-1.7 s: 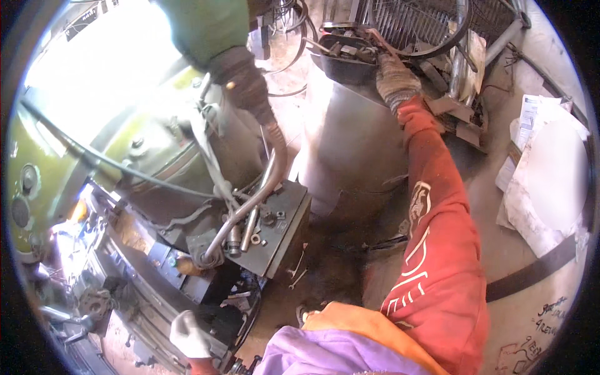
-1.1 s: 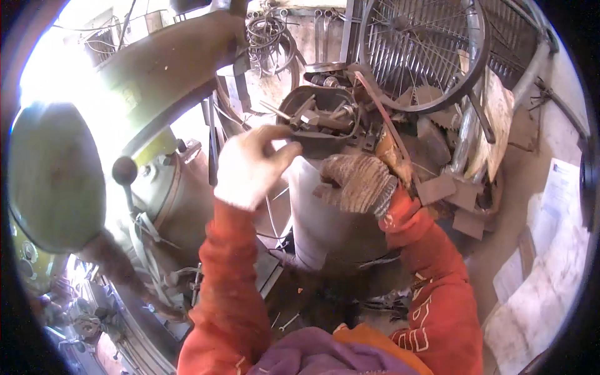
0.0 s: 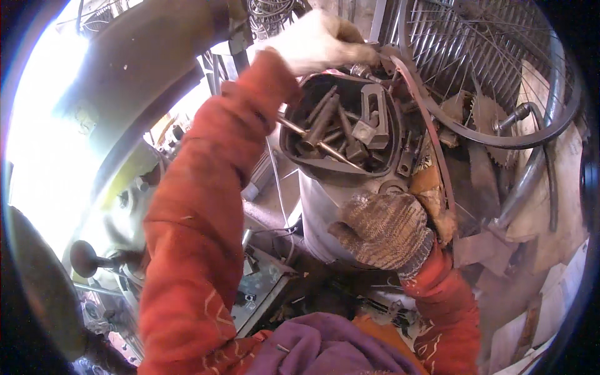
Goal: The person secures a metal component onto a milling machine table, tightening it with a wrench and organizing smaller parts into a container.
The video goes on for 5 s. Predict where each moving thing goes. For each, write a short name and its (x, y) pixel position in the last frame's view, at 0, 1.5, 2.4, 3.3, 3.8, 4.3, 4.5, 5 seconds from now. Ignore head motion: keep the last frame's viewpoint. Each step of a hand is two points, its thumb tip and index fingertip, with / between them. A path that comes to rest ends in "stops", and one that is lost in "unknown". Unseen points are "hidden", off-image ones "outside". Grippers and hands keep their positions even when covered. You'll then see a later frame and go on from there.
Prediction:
steel T-slot bolt: hidden (348, 127) (348, 127) (309, 128) (229, 305) (205, 368) outside outside
T-handle chuck key: (316, 137) (313, 130) (373, 112) (373, 112) hidden hidden hidden hidden
left hand: (371, 70)/(357, 61) (273, 114)/(278, 94) (320, 91)/(316, 85) (299, 112)/(310, 100) (276, 143)/(283, 128) (182, 352)/(193, 350) (169, 362)/(183, 362) outside/(173, 373)
right hand: (338, 230)/(349, 217) (343, 233)/(352, 220) (340, 233)/(352, 220) (344, 230)/(354, 218) (345, 197)/(347, 192) (271, 335)/(266, 329) (220, 367)/(218, 363) outside

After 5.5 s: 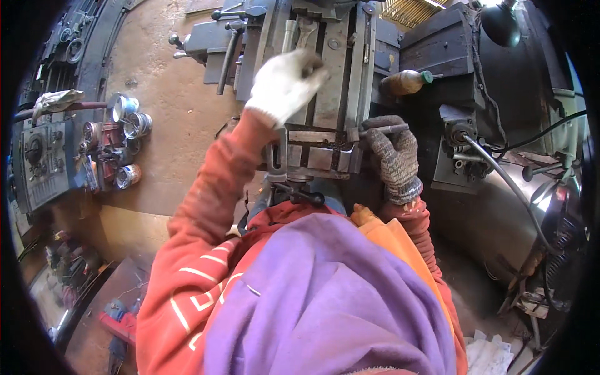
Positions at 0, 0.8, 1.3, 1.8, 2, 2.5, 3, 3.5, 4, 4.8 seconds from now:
steel T-slot bolt: (384, 129) (349, 124) (349, 123) (348, 125) stops
steel washer: hidden (330, 30) hidden hidden hidden hidden (365, 42) stops
left hand: (324, 72)/(316, 65) (333, 1)/(346, 11) (334, 37)/(329, 30) (351, 39)/(354, 29) (356, 41)/(361, 34) (350, 49)/(354, 32) (344, 41)/(342, 33) (346, 47)/(351, 37) (349, 47)/(347, 35) (326, 49)/(327, 36)
right hand: (370, 133)/(368, 126) (339, 133)/(341, 121) (337, 128)/(338, 120) stops

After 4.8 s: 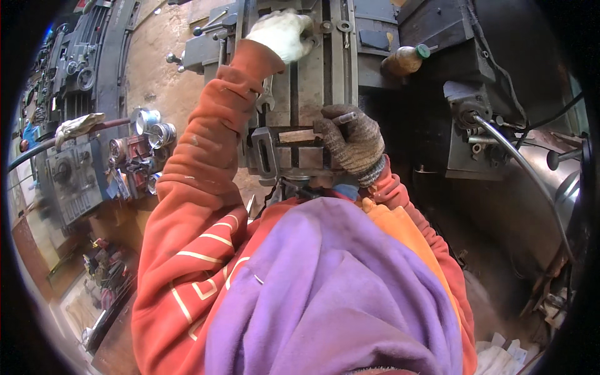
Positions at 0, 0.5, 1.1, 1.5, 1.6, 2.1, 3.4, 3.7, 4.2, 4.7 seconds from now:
steel T-slot bolt: (338, 121) (336, 121) (337, 121) (336, 122) (338, 121) (337, 122) (339, 121) (338, 122) (385, 127) (405, 162)
left hand: (307, 41)/(308, 27) (323, 32)/(324, 19) (328, 25)/(332, 23) (323, 17)/(326, 18) (326, 17)/(329, 17) (332, 25)/(325, 18) (329, 28)/(326, 19) (328, 24)/(322, 17) (335, 20)/(326, 18) (328, 100)/(321, 89)
right hand: (322, 126)/(324, 115) (321, 126)/(324, 114) (322, 125)/(325, 114) (321, 125)/(324, 115) (322, 124)/(325, 114) (321, 126)/(325, 113) (322, 125)/(325, 113) (322, 126)/(326, 113) (371, 120)/(373, 115) (400, 153)/(403, 147)

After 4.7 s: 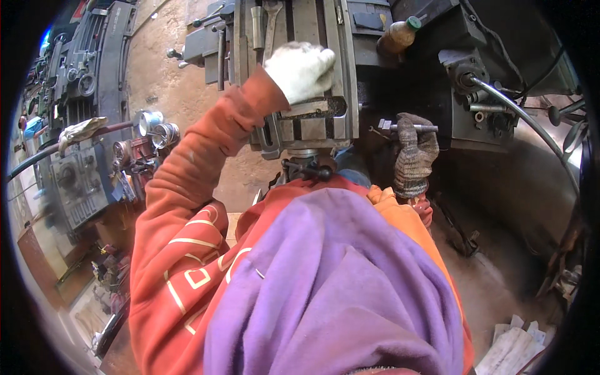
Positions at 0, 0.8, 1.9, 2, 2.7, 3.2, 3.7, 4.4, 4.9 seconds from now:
steel T-slot bolt: (408, 127) (341, 102) (332, 0) outside outside stops
small steel nut: hidden hidden (259, 70) (257, 69) hidden hidden (227, 54) stops
left hand: (326, 74)/(319, 65) (256, 77)/(253, 76) (252, 70)/(253, 68) (249, 68)/(251, 67) (235, 36)/(237, 37) (231, 33)/(233, 33) (237, 94)/(234, 84) (265, 115)/(261, 101) (262, 112)/(260, 99)
right hand: (402, 122)/(405, 117) (338, 107)/(339, 96) (340, 15)/outside (339, 22)/(346, 5) (322, 62)/(325, 45) (320, 60)/(323, 42) (321, 58)/(324, 41) (329, 63)/(329, 50) (318, 68)/(318, 57)

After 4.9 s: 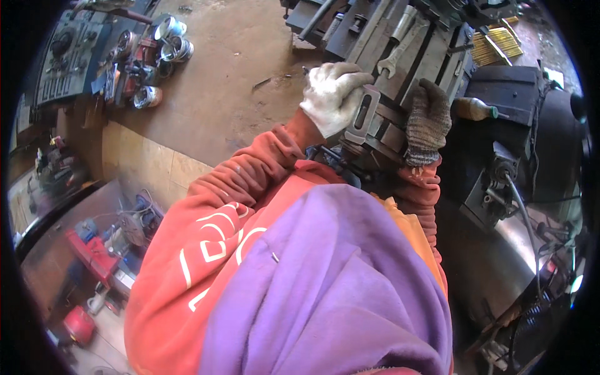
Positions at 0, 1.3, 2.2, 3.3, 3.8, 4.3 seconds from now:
right hand: (418, 91)/(423, 83) (408, 92)/(414, 84) (406, 91)/(414, 83) (407, 93)/(414, 83) (407, 91)/(415, 83) (373, 118)/(379, 105)

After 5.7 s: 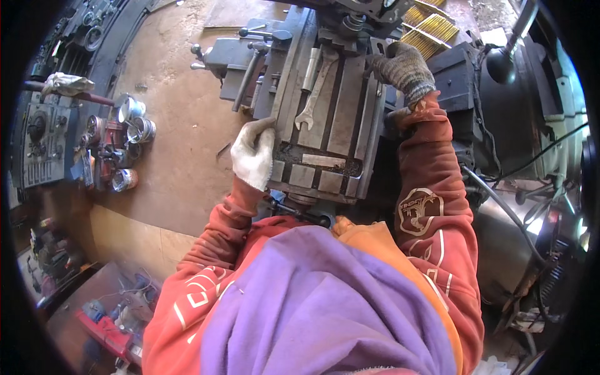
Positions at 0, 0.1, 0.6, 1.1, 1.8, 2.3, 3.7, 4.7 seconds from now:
slotted steel strap clamp: (377, 52) (372, 55) (371, 57) (370, 55) (355, 52) (338, 43) (345, 51) (359, 60)
left hand: (270, 131)/(273, 121) (271, 132)/(274, 122) (348, 98)/(351, 92) (373, 89)/(374, 71) (350, 50)/(361, 59) (339, 45)/(344, 50) (344, 59)/(342, 51) (336, 75)/(346, 56)
right hand: (370, 60)/(389, 57) (366, 63)/(385, 57) (359, 78)/(378, 64) (366, 77)/(380, 57) (388, 191)/(388, 181) (418, 214)/(422, 198) (484, 236)/(481, 229) (365, 116)/(378, 112)

